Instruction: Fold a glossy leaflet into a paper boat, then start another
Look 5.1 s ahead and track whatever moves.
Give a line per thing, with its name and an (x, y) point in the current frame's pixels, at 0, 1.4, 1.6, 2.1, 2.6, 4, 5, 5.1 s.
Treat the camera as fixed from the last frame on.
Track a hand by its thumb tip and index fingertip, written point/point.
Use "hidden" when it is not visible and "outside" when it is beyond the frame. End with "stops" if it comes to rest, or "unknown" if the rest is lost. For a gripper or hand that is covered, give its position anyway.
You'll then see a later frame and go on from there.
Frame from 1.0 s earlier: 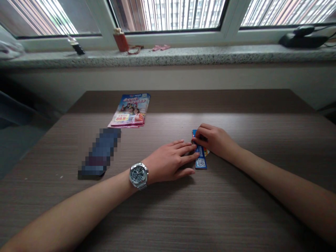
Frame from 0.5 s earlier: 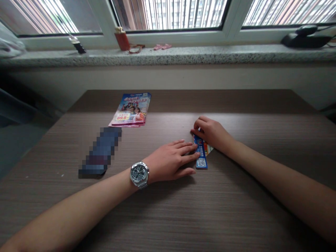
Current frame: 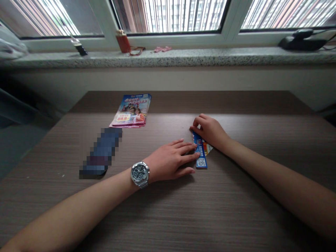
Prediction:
folded blue glossy leaflet: (202, 150) (198, 148) (198, 147) (194, 140) (195, 138) (198, 151) stops
left hand: (195, 171)/(201, 156) (193, 165)/(200, 152) (192, 164)/(200, 151) (193, 161)/(197, 145) (192, 159)/(195, 143) (196, 181)/(207, 159) (196, 177)/(205, 157) (196, 177)/(204, 157)
right hand: (192, 127)/(196, 129) (206, 152)/(197, 146) (207, 152)/(198, 147) (207, 153)/(197, 147) (206, 153)/(198, 148) (207, 150)/(201, 147) (204, 153)/(195, 141) (204, 153)/(196, 141)

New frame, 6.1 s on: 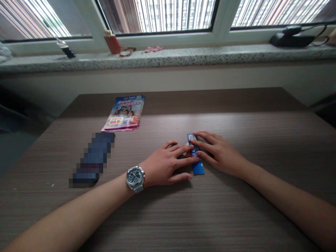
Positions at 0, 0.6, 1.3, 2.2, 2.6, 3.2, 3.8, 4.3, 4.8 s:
right hand: (199, 153)/(190, 141) (199, 149)/(199, 146) (202, 150)/(200, 149) (200, 143)/(200, 144) (198, 135)/(199, 137) (198, 133)/(196, 134) (197, 149)/(188, 138) (199, 152)/(189, 138) (201, 166)/(190, 138)

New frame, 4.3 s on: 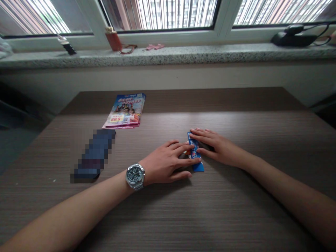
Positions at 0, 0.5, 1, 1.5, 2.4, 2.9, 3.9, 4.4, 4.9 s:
folded blue glossy leaflet: (194, 152) (194, 151) (194, 151) (192, 145) (191, 146) (190, 147) (190, 147) (191, 151) (192, 151)
left hand: (191, 175)/(201, 160) (192, 173)/(197, 155) (191, 173)/(198, 156) (190, 169)/(195, 149) (187, 158)/(191, 144) (185, 156)/(190, 144) (184, 156)/(189, 138) (185, 156)/(190, 142) (184, 156)/(191, 145)
right hand: (199, 150)/(189, 136) (201, 163)/(190, 136) (202, 173)/(191, 135) (203, 152)/(193, 138) (203, 152)/(191, 145) (201, 155)/(191, 144) (200, 152)/(191, 143) (203, 155)/(192, 149) (205, 150)/(192, 147)

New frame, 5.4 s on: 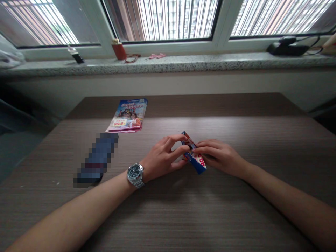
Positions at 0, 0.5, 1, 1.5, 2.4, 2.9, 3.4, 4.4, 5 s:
folded blue glossy leaflet: (193, 153) (191, 151) (190, 150) (190, 151) (189, 147) (187, 145) (188, 145) (189, 148) (189, 149)
left hand: (186, 159)/(189, 150) (187, 160)/(186, 152) (187, 160)/(185, 152) (187, 159)/(186, 152) (184, 157)/(183, 147) (184, 156)/(183, 146) (186, 158)/(186, 150) (182, 147)/(180, 146) (182, 150)/(183, 144)
right hand: (201, 158)/(193, 154) (201, 157)/(196, 153) (200, 157)/(195, 155) (197, 159)/(191, 156) (196, 158)/(194, 156) (197, 155)/(195, 156) (197, 153)/(197, 154) (198, 148)/(198, 149) (196, 148)/(193, 142)

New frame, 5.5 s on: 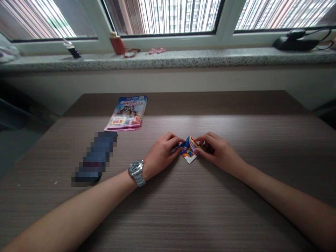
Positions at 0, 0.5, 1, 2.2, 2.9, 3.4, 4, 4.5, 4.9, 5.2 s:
folded blue glossy leaflet: (190, 149) (188, 152) (189, 153) (192, 158) (193, 159) (194, 159) (195, 159) (195, 160) stops
left hand: (183, 149)/(187, 143) (188, 154)/(185, 148) (186, 151)/(185, 146) (185, 151)/(187, 148) (184, 150)/(185, 151) stops
right hand: (197, 150)/(195, 143) (195, 155)/(192, 146) (195, 153)/(188, 146) (194, 156)/(189, 149) (197, 155)/(190, 150) (197, 155)/(190, 149) (199, 156)/(188, 151) (199, 160)/(187, 154) stops

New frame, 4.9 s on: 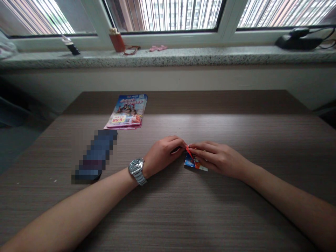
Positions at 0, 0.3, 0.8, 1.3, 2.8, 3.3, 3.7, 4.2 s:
folded blue glossy leaflet: (194, 160) (194, 160) (193, 160) (190, 158) (194, 149) (191, 149) (190, 149) (194, 148)
left hand: (184, 149)/(186, 150) (184, 149)/(186, 151) (185, 150)/(186, 151) (184, 150)/(188, 145) (189, 162)/(198, 148) (190, 162)/(191, 147) (188, 159)/(190, 149) (186, 155)/(193, 149)
right hand: (199, 160)/(188, 154) (199, 161)/(188, 155) (199, 162)/(190, 158) (198, 161)/(189, 156) (200, 149)/(193, 143) (203, 152)/(192, 145) (200, 157)/(192, 146) (203, 150)/(194, 144)

